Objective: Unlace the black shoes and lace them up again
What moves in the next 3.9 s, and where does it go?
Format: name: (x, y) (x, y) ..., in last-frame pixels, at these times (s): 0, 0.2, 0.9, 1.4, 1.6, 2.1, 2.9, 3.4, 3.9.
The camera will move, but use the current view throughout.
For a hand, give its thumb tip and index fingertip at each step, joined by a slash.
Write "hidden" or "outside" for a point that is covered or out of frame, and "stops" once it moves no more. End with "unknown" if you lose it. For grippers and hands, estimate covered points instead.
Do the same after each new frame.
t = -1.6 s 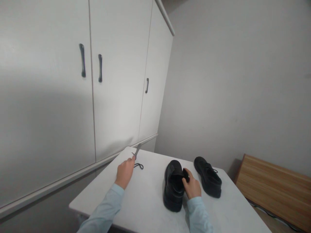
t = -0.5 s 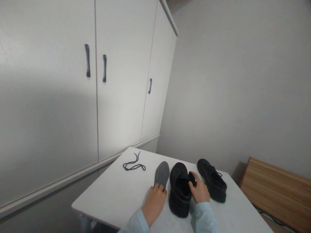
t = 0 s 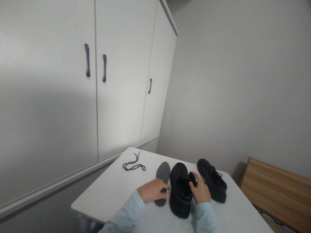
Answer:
gray insole: (162, 182) (162, 184) (162, 184) (162, 184) (162, 184) (163, 184) (158, 190) (173, 198) (174, 197)
black shoelace: (134, 164) (134, 164) (151, 165) (159, 170) stops
left hand: (168, 197)/(170, 192) (155, 170)/(155, 165) (154, 171)/(152, 169) (156, 168)/(156, 170) (157, 162)/(158, 165) (166, 163)/(168, 158) (165, 160)/(169, 162) (180, 168)/(184, 169) (180, 181)/(180, 184)
right hand: (192, 181)/(192, 172) (192, 181)/(192, 172) (191, 181)/(191, 172) (192, 182)/(191, 172) (192, 182)/(191, 172) (191, 183)/(189, 169) (186, 178)/(186, 175) (183, 179)/(182, 175) (183, 178)/(183, 175)

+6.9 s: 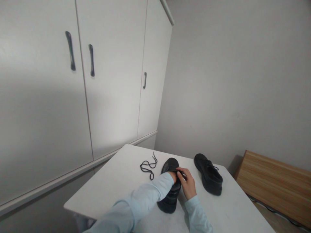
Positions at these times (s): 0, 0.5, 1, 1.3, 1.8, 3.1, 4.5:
right hand: (178, 172)/(176, 170) (179, 172)/(175, 168) (180, 171)/(177, 165) (180, 171)/(177, 166) (180, 177)/(176, 178) (174, 180)/(168, 176) (168, 164)/(169, 166)

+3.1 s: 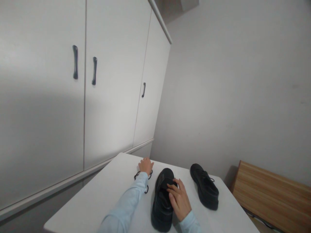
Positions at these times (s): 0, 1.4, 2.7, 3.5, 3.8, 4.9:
black shoelace: (145, 175) (142, 181) (142, 180) (143, 180) (145, 181) (153, 179)
left hand: (153, 163)/(149, 161) (159, 173)/(159, 175) (160, 175)/(161, 176) (163, 171)/(167, 170) (166, 173)/(167, 177) (175, 174)/(176, 174)
right hand: (170, 193)/(164, 188) (164, 175)/(165, 177) (166, 178)/(164, 176) (169, 172)/(167, 174) (169, 171)/(168, 174) (177, 178)/(177, 178)

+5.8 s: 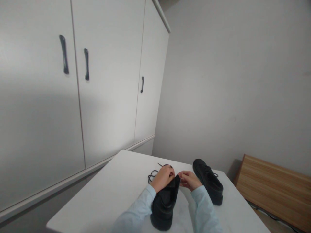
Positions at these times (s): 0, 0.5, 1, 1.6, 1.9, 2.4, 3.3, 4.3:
black shoelace: (154, 177) (153, 177) (163, 180) (163, 177) (162, 177) (161, 178) (168, 171) (165, 173)
left hand: (174, 176)/(175, 177) (175, 175)/(176, 177) (168, 164)/(170, 166) (157, 171)/(162, 165) (157, 171)/(160, 170) (154, 164)/(155, 161) (168, 161)/(168, 161) (170, 162)/(171, 163)
right hand: (178, 176)/(179, 176) (173, 174)/(176, 181) (181, 170)/(183, 176) (188, 163)/(183, 165) (187, 162)/(183, 164) (193, 161)/(190, 166) (177, 167)/(173, 169) (171, 168)/(169, 170)

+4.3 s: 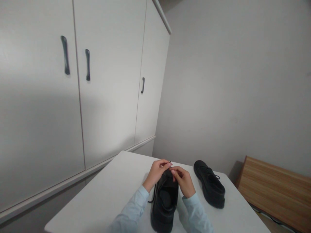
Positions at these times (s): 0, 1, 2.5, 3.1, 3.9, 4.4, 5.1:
black shoelace: (166, 175) (167, 178) (167, 177) (170, 170) (175, 151) (175, 144) (159, 166)
left hand: (171, 164)/(172, 165) (168, 161)/(167, 161) (177, 170)/(176, 171) (174, 153)/(176, 154) (181, 119)/(183, 120) (183, 109)/(185, 109) (160, 143)/(160, 144)
right hand: (172, 170)/(170, 172) (184, 165)/(183, 164) (178, 167)/(176, 166) (169, 191)/(171, 168) (170, 190)/(173, 171) (169, 190)/(172, 172) (171, 172)/(173, 170)

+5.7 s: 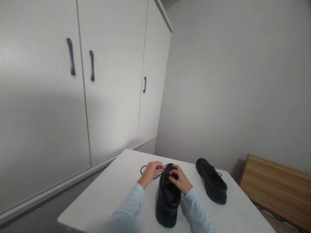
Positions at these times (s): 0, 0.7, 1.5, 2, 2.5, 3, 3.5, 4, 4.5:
black shoelace: (153, 170) (153, 171) (153, 171) (161, 167) (163, 172) (171, 172) (174, 172) (175, 174) (165, 174)
left hand: (164, 170)/(166, 170) (165, 173)/(167, 173) (163, 174)/(166, 171) (157, 163)/(158, 163) (165, 167)/(164, 168) (169, 170)/(170, 168) (174, 180)/(180, 178) (175, 179)/(177, 180) (175, 180)/(177, 179)
right hand: (170, 178)/(169, 176) (172, 175)/(167, 174) (171, 175)/(169, 176) (175, 170)/(176, 171) (187, 163)/(188, 165) (211, 162)/(212, 162) (214, 162)/(216, 162) (205, 162)/(204, 159) (182, 176)/(182, 178)

